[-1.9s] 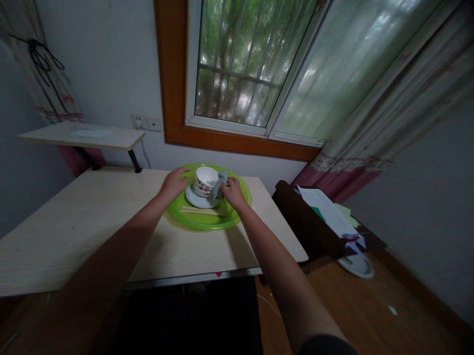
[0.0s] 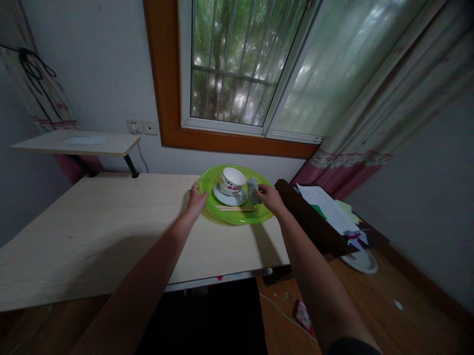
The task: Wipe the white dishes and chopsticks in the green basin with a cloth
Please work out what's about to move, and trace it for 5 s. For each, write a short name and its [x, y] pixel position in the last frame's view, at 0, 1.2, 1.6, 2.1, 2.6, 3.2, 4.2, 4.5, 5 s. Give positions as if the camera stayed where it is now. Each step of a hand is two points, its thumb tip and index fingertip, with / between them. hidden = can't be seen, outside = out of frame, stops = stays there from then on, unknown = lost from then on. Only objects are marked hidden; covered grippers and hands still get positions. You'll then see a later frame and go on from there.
gray-blue cloth: [253, 191] [170, 167] [182, 214] [179, 210] [189, 220] [193, 211] [184, 210] [174, 196] [153, 206]
right hand: [254, 192]/[254, 190] [228, 198]/[224, 197] [200, 227]/[192, 224] [165, 225]/[171, 211] [174, 239]/[179, 220] [182, 222]/[187, 210] [195, 218]/[188, 220] [196, 217]/[188, 222] [200, 215]/[192, 221]

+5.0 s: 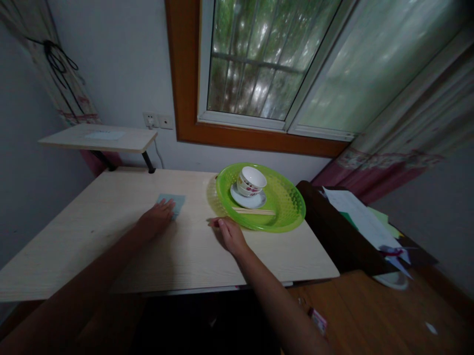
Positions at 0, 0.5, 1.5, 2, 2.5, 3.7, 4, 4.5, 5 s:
gray-blue cloth: [170, 205] [196, 191] [198, 219] [143, 227] [200, 225] [196, 197] [209, 211] [198, 219] [207, 247]
left hand: [169, 214]/[174, 207] [202, 195]/[205, 189] [197, 226]/[203, 219] [140, 238]/[149, 227] [201, 235]/[207, 227] [154, 215]/[156, 203] stops
right hand: [220, 220]/[210, 225] [218, 221]/[210, 227] [223, 221]/[215, 217] [224, 221]/[215, 221] [222, 225]/[215, 222] [183, 207]/[189, 197] [199, 224]/[209, 211] [185, 236]/[191, 219] [191, 277]/[199, 247]

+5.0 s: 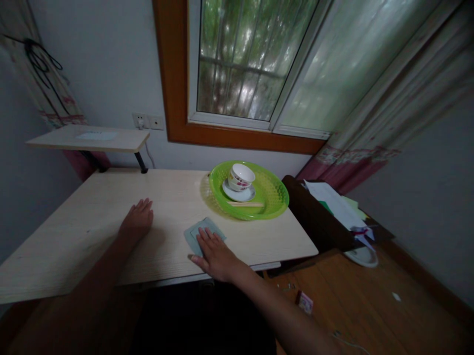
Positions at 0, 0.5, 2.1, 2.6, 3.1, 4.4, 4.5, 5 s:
gray-blue cloth: [204, 236] [216, 223] [206, 193] [170, 183] [171, 207] [182, 218] [179, 219] [201, 216]
left hand: [151, 212]/[151, 203] [151, 213]/[151, 203] [212, 202]/[218, 196] [174, 189]/[177, 184] [171, 220]/[179, 212] [170, 219]/[178, 212] [163, 212]/[168, 206] [162, 217]/[167, 212]
right hand: [191, 262]/[196, 237] [208, 236]/[211, 221] [217, 222]/[209, 223] [215, 222]/[207, 224] [219, 218]/[210, 221] [195, 228]/[190, 218] [186, 233]/[182, 219] [201, 231]/[202, 216]

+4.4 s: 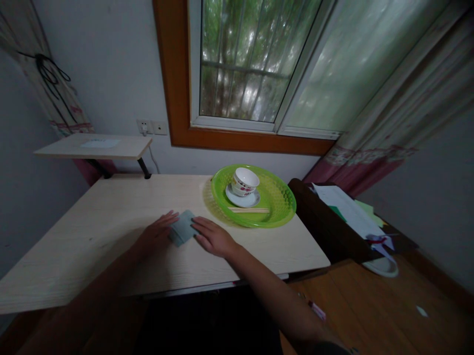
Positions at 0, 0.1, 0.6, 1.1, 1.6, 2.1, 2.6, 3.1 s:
gray-blue cloth: [183, 227] [180, 228] [203, 224] [206, 230] [198, 224] [203, 217] [200, 222] [210, 197]
left hand: [171, 228]/[180, 220] [164, 220]/[170, 213] [164, 224]/[169, 219] [173, 229]/[180, 222] [192, 224]/[195, 216] [194, 219]/[192, 206] [193, 202]/[194, 203] [201, 183]/[200, 175]
right hand: [196, 238]/[191, 226] [187, 242]/[183, 228] [203, 240]/[204, 223] [205, 246]/[208, 237] [204, 223]/[205, 225] [206, 209]/[206, 211] [208, 202]/[209, 203] [217, 177]/[219, 181]

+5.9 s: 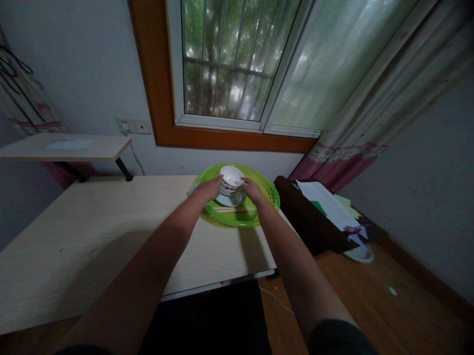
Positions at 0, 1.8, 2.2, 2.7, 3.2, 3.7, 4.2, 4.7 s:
gray-blue cloth: [193, 189] [193, 189] [193, 189] [200, 192] [204, 196] [208, 199] stops
left hand: [222, 189]/[224, 177] [217, 188]/[221, 181] [209, 179]/[214, 174] [205, 191]/[198, 184] unknown
right hand: [242, 185]/[238, 179] [236, 185]/[236, 185] [240, 177]/[238, 176] [256, 190]/[255, 193] [264, 188]/[263, 193] [200, 228]/[194, 220] [178, 256]/[177, 228] [179, 257]/[176, 229]

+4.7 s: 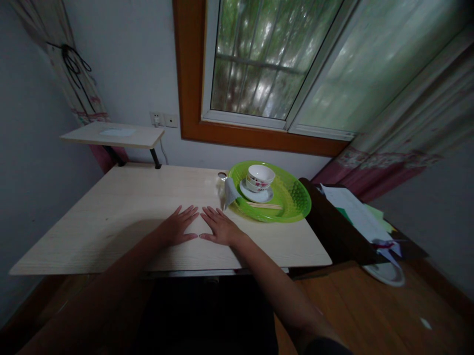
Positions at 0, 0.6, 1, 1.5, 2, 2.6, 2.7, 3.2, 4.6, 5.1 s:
green plastic basin: [269, 192] [269, 192] [269, 192] [269, 192] [269, 192] [269, 191] [268, 191] [252, 194] [210, 195] [210, 195]
gray-blue cloth: [230, 192] [230, 192] [230, 192] [230, 192] [230, 192] [231, 188] [230, 187] [213, 193] [171, 184] [171, 184]
white bowl with red pattern: [261, 177] [261, 177] [261, 177] [261, 177] [261, 177] [261, 175] [261, 175] [246, 176] [212, 174] [218, 171]
white bowl with red pattern: [257, 187] [257, 187] [257, 187] [257, 187] [257, 187] [258, 186] [257, 185] [243, 188] hidden [212, 186]
left hand: [196, 236]/[201, 216] [197, 236]/[201, 216] [197, 236]/[201, 215] [197, 236]/[201, 215] [195, 211]/[202, 201] [227, 198]/[240, 193] [227, 198]/[240, 194] [211, 202]/[220, 198] unknown

